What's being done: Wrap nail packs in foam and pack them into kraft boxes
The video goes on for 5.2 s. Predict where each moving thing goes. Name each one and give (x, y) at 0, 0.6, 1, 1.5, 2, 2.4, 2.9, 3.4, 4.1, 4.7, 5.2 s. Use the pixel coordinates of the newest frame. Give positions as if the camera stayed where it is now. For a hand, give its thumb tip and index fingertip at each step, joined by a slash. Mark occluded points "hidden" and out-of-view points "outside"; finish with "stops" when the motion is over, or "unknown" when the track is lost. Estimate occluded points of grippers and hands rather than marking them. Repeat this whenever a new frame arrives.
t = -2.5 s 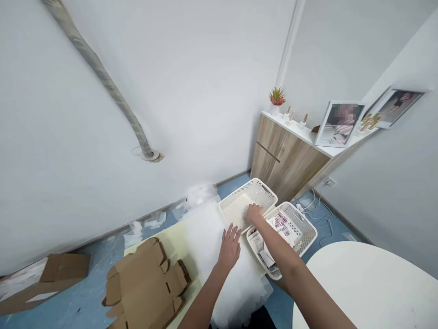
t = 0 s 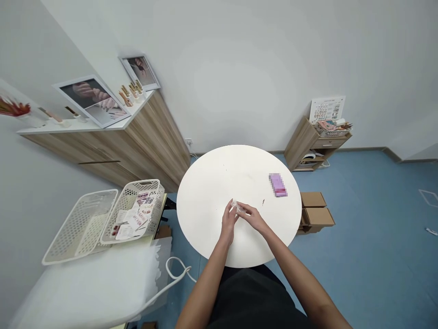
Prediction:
card of press-on nails: hidden hidden hidden hidden hidden hidden hidden hidden (124, 226) (206, 210) (225, 209)
left hand: (235, 206)/(233, 200) (231, 211)/(231, 204) (219, 202)/(222, 202) (213, 208)/(212, 206) (150, 231)/(152, 222) (139, 235)/(137, 226) (139, 236)/(136, 225) (141, 235)/(136, 225) (118, 232)/(114, 230) (197, 220)/(193, 210) (220, 223)/(221, 209)
right hand: (238, 212)/(236, 202) (239, 212)/(234, 205) (242, 197)/(242, 202) (243, 203)/(243, 203) (192, 201)/(193, 198) (148, 205)/(146, 201) (144, 204)/(143, 198) (141, 199)/(139, 197) (137, 219)/(130, 219) (208, 206)/(212, 207) (229, 208)/(230, 208)

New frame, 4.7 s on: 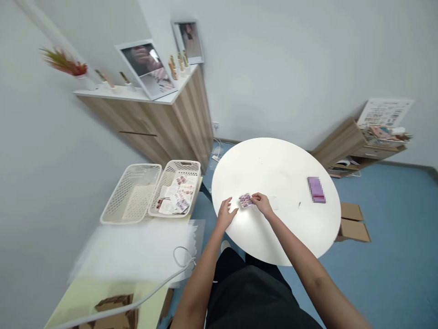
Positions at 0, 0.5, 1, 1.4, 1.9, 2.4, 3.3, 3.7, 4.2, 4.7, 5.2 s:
clear hinged plastic case: (270, 202) (270, 202) (266, 202) (267, 202) (267, 204) (265, 203) (265, 189) (268, 192) stops
card of press-on nails: (246, 200) (260, 202) (259, 203) (261, 204) (266, 204) (265, 203) (265, 189) (268, 192) stops
left hand: (236, 208)/(233, 197) (254, 215)/(256, 202) (254, 215)/(258, 208) (258, 218)/(261, 210) (259, 214)/(262, 203) (260, 221)/(265, 208) (264, 220)/(255, 201) (253, 214)/(253, 207) (185, 271)/(188, 261) (175, 293)/(173, 276) (169, 287)/(173, 277)
right hand: (250, 197)/(251, 198) (265, 202)/(266, 202) (276, 204)/(276, 201) (280, 199)/(277, 200) (272, 209)/(266, 205) (273, 218)/(266, 208) (268, 196)/(266, 185) (268, 204)/(264, 195) (210, 239)/(204, 232) (188, 278)/(177, 264) (182, 273)/(176, 268)

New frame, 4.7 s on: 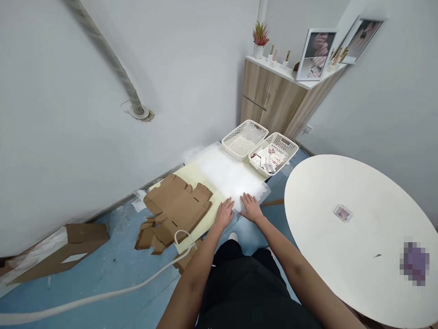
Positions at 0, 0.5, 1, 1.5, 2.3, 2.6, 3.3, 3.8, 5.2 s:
clear hinged plastic case: (343, 213) (343, 213) (343, 213) (343, 213) (343, 213) (343, 213) (353, 212) (370, 226) (324, 216)
card of press-on nails: (343, 213) (343, 213) (343, 213) (343, 213) (343, 213) (343, 213) (353, 212) (368, 226) hidden
white foam sheet: (231, 177) (231, 177) (232, 178) (242, 198) (302, 207) (307, 203) (314, 202) (324, 207) (327, 208)
left hand: (231, 212)/(235, 202) (230, 205)/(235, 202) (230, 199)/(233, 201) (245, 201)/(248, 194) (318, 216)/(320, 217) (324, 211)/(325, 212) (316, 227)/(321, 213) (334, 235)/(335, 219) (310, 223)/(313, 225)
right hand: (242, 212)/(240, 197) (242, 205)/(239, 199) (245, 206)/(246, 197) (260, 196)/(255, 193) (344, 226)/(352, 216) (339, 219)/(346, 208) (350, 218)/(361, 212) (363, 230)/(382, 227) (323, 239)/(319, 234)

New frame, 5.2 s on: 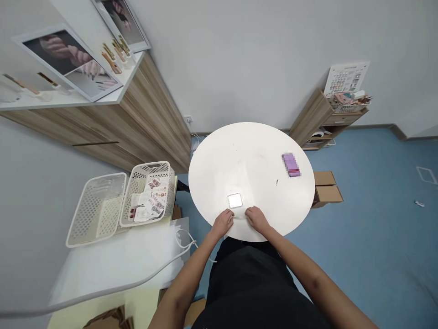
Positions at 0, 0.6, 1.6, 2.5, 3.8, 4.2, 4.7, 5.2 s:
left hand: (231, 218)/(234, 217) (227, 198)/(230, 191) (236, 210)/(237, 204) (233, 205)/(238, 195) (226, 209)/(223, 199) (223, 204)/(223, 204) (235, 198)/(237, 198) (236, 209)/(240, 198)
right hand: (249, 216)/(244, 216) (242, 193)/(243, 195) (245, 206)/(240, 203) (251, 198)/(255, 191) (238, 201)/(232, 192) (237, 201)/(232, 191) (238, 200)/(234, 190) (242, 200)/(232, 190)

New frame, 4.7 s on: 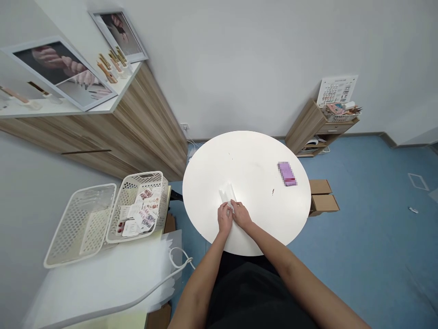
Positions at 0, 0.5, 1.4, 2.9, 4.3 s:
left hand: (230, 209)/(232, 209) (232, 221)/(236, 209) (224, 191)/(226, 186) outside outside
right hand: (234, 212)/(230, 201) (238, 211)/(228, 201) (236, 206)/(228, 194) (164, 326)/outside outside

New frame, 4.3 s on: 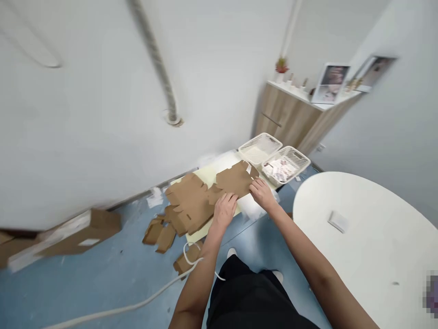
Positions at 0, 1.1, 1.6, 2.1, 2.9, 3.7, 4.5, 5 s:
kraft cardboard box blank: (235, 181) (358, 256) (356, 253) (354, 251) (356, 251) (352, 248) (355, 250) (357, 251)
left hand: (235, 201)/(239, 198) (343, 268)/(346, 272) (345, 266)/(343, 270) (346, 266)/(343, 269) (339, 263)/(370, 256) (339, 267)/(370, 255) (341, 269)/(367, 255) (350, 255)/(356, 244)
right hand: (252, 188)/(248, 192) (360, 285)/(354, 284) (382, 269)/(386, 269) unknown

